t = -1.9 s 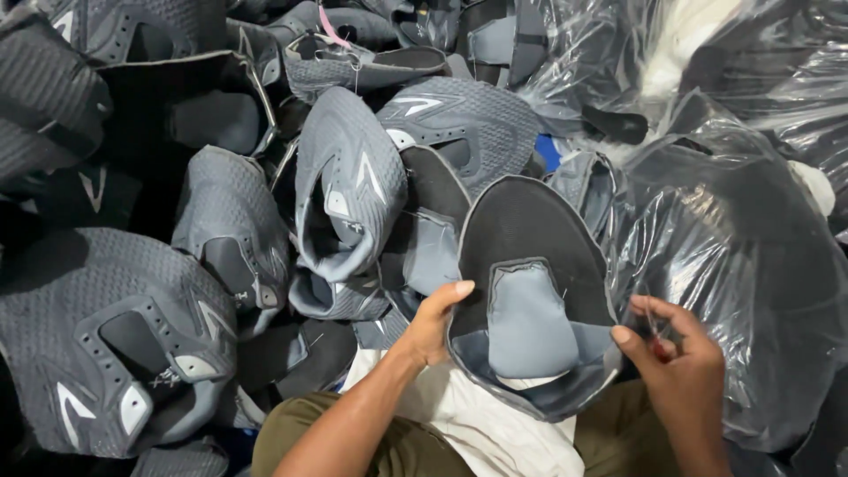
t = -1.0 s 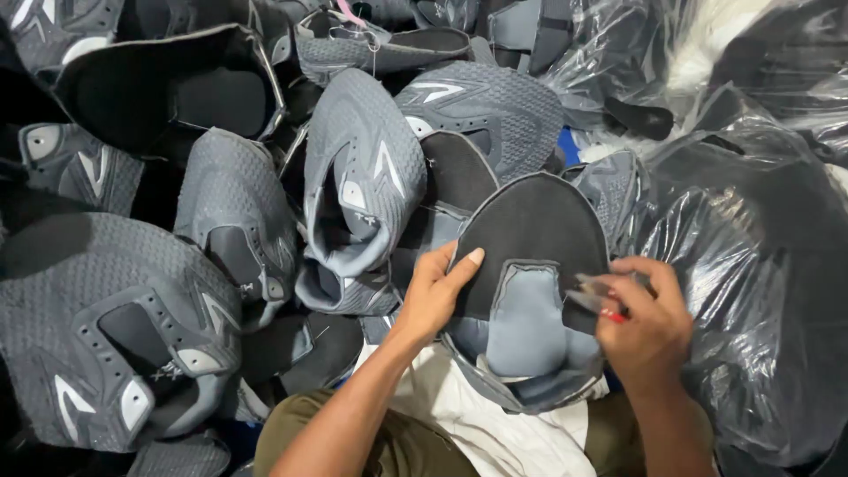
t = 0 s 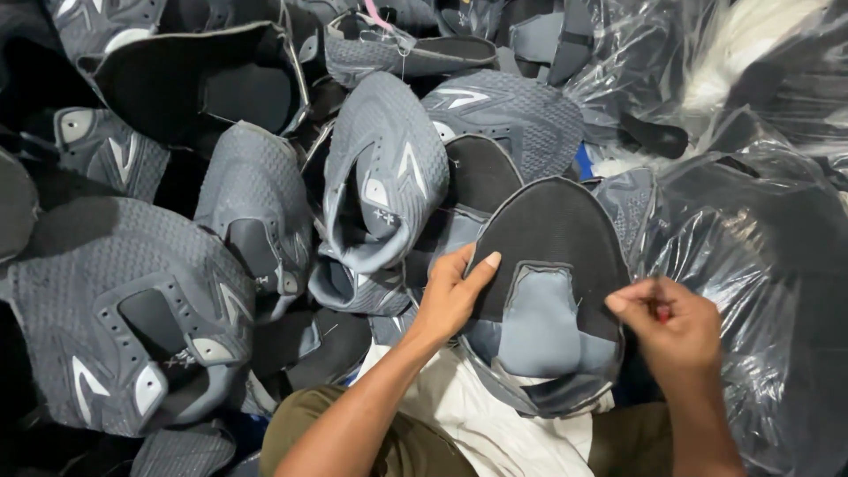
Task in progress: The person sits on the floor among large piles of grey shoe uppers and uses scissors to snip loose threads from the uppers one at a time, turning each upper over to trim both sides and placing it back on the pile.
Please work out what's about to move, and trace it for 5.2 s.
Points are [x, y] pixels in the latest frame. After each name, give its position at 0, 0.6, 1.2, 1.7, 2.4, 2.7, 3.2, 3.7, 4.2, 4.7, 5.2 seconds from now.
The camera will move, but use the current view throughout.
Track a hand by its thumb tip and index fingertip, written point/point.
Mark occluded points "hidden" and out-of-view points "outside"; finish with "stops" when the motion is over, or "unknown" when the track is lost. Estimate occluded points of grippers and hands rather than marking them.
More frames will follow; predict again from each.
small red-handled thread scissors: [660, 310] [695, 334] [687, 359] [649, 353] [606, 346] [581, 343] [583, 316] [569, 306] [564, 295] [581, 348] [592, 327]
grey shoe upper with black lining: [543, 298] [542, 292] [599, 314] [574, 341] [544, 325] [544, 326] [536, 323] [538, 320] [534, 331] [536, 339] [531, 333]
left hand: [496, 258]/[508, 250] [491, 256]/[505, 250] [483, 263]/[506, 329] [440, 259]/[535, 285] [492, 301]/[502, 286] [487, 289]/[467, 261] [514, 303]/[509, 276] [508, 307]/[513, 275] [525, 304]/[518, 284] [507, 316]/[521, 295] [525, 325]/[519, 288]
right hand: [614, 300]/[619, 295] [662, 318]/[669, 295] [703, 342]/[694, 302] [636, 449]/[626, 406] [590, 362]/[608, 331] [558, 344]/[573, 321] [555, 317]/[541, 312] [537, 305]/[536, 306] [532, 298]/[529, 300] [576, 366]/[584, 326] [563, 329]/[576, 297]

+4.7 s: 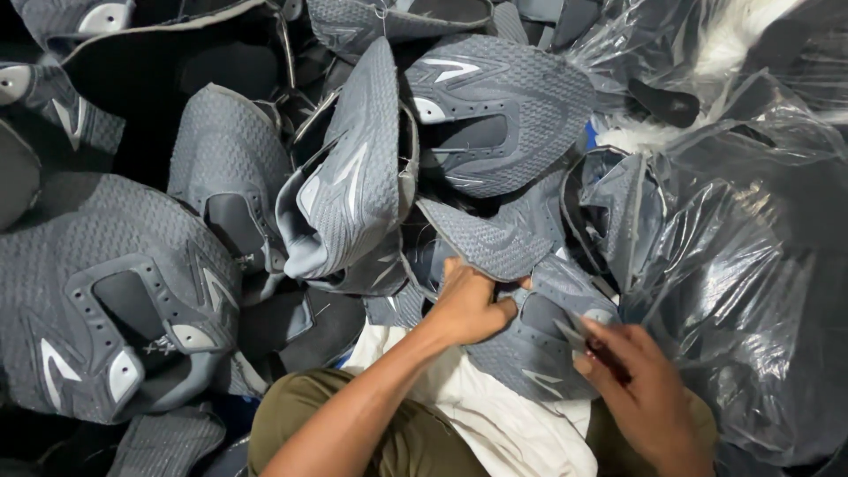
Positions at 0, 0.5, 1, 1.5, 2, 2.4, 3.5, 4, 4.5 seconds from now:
small red-handled thread scissors: [583, 342] [595, 321] [610, 282] [592, 277] [573, 334] [558, 319] [572, 364] [553, 344] [543, 339]
grey shoe upper with black lining: [537, 331] [532, 325] [532, 329] [534, 335] [531, 341] [524, 341] [523, 321] stops
left hand: [508, 306]/[522, 285] [526, 317]/[521, 278] [529, 318]/[520, 277] [512, 308]/[521, 289] [517, 312]/[525, 291] [518, 318]/[525, 291] [494, 341]/[524, 295] [515, 329]/[525, 320] [512, 324]/[513, 322]
right hand: [577, 361]/[587, 320] [565, 322]/[580, 289] [576, 297]/[579, 279] [562, 286]/[553, 269] [566, 346]/[574, 314] [546, 325]/[565, 304] [558, 373]/[569, 351] [548, 356]/[569, 335] [535, 354]/[554, 331]

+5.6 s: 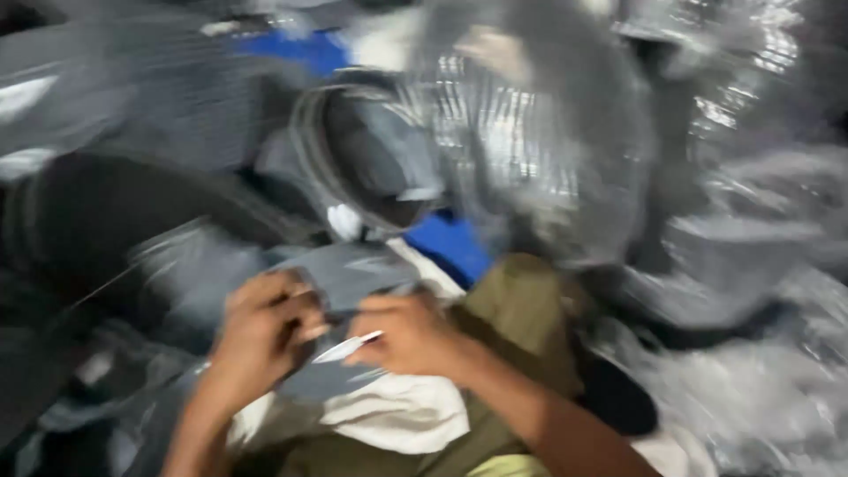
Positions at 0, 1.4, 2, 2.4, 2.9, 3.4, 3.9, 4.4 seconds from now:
small red-handled thread scissors: [350, 347] hidden [577, 315] [598, 312] [623, 308] [651, 317] [673, 259] [605, 241]
grey shoe upper with black lining: [338, 311] [396, 282] [529, 287] [535, 289] [543, 282] [579, 301] [572, 262] [547, 278]
right hand: [348, 363]/[361, 338] [476, 249]/[460, 234] [568, 326]/[583, 313] [590, 302]/[593, 294] [580, 315]/[614, 304] [639, 312]/[639, 295] [643, 249]/[651, 238] [586, 237]/[600, 223]

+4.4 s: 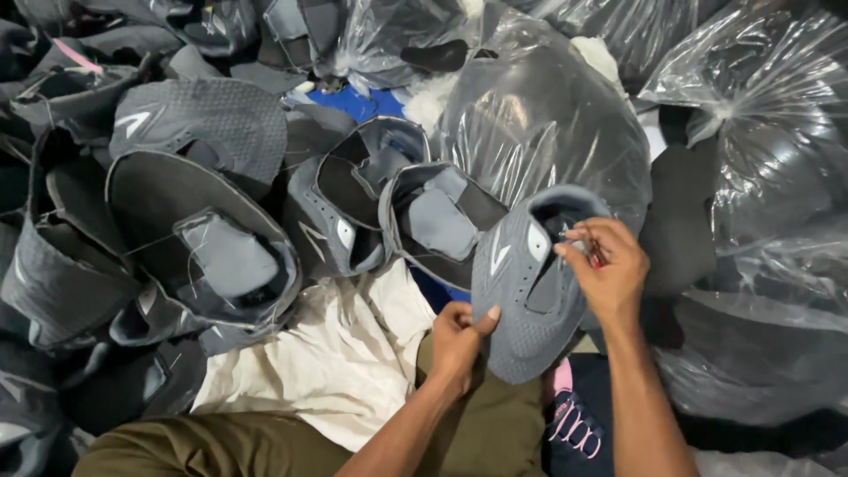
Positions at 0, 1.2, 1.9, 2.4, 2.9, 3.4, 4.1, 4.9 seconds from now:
small red-handled thread scissors: [587, 250] [614, 405] [580, 347] [568, 343] [661, 318] [618, 329] [564, 342] [542, 321]
grey shoe upper with black lining: [535, 281] [553, 290] [558, 281] [558, 291] [598, 304] [630, 347] [534, 303] [529, 321]
left hand: [494, 312]/[479, 307] [541, 316]/[539, 314] [479, 308]/[479, 310] [492, 323]/[482, 307] [554, 367]/[542, 362] [526, 363]/[529, 329] [496, 339]/[499, 299] [488, 325]/[488, 307]
right hand: [571, 245]/[584, 233] [613, 377]/[595, 359] [566, 345]/[594, 350] [558, 344]/[588, 349] [628, 330]/[645, 299] [679, 317]/[685, 304] [542, 338]/[550, 318] [541, 333]/[532, 322]

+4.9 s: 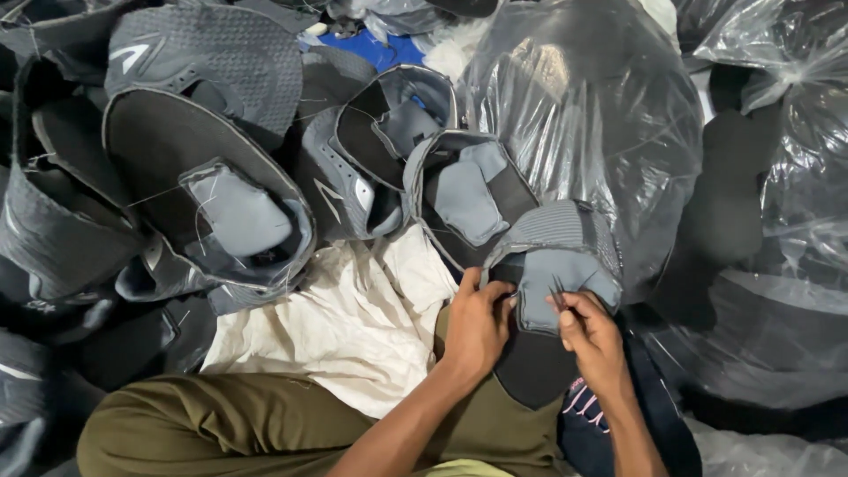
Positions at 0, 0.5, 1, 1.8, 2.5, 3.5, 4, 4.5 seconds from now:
small red-handled thread scissors: [560, 302] [559, 321] [543, 311] [647, 350] [702, 315] [677, 320] [621, 307] hidden
grey shoe upper with black lining: [550, 302] [550, 300] [548, 298] [547, 306] [568, 335] [556, 308] [541, 285] [507, 319]
left hand: [507, 305]/[507, 287] [505, 292]/[506, 289] [510, 298]/[504, 290] [475, 298]/[467, 299] [486, 327]/[501, 311] [484, 327]/[491, 296] [477, 316]/[482, 281] [403, 334]/[413, 297]
right hand: [559, 315]/[550, 302] [541, 327]/[559, 305] [533, 319]/[554, 301] [614, 346]/[627, 330] [665, 308]/[661, 298] [638, 309]/[648, 284] [579, 306]/[596, 303] [551, 282]/[541, 277]

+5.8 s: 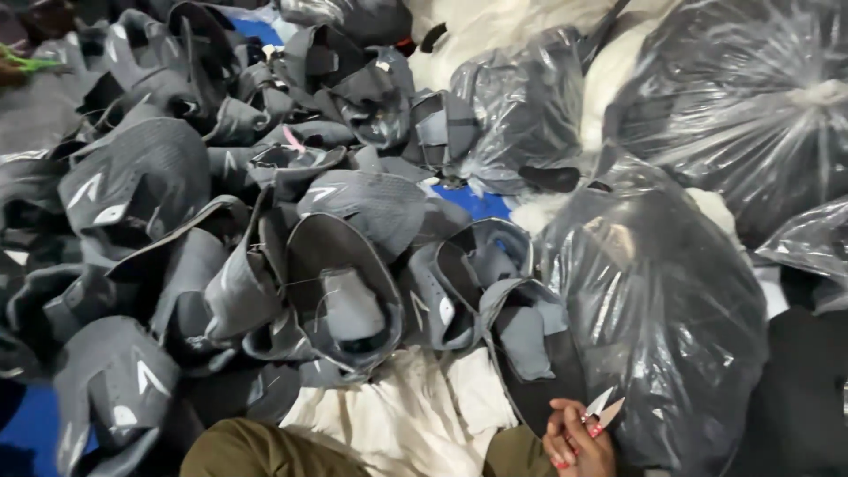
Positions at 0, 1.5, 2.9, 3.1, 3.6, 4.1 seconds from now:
small red-handled thread scissors: [596, 416] outside outside outside outside outside
grey shoe upper with black lining: [530, 347] [637, 470] outside outside [633, 469] [642, 474]
left hand: [173, 129]/[181, 98] outside outside outside outside outside
right hand: [580, 413]/[558, 402] outside outside outside outside outside

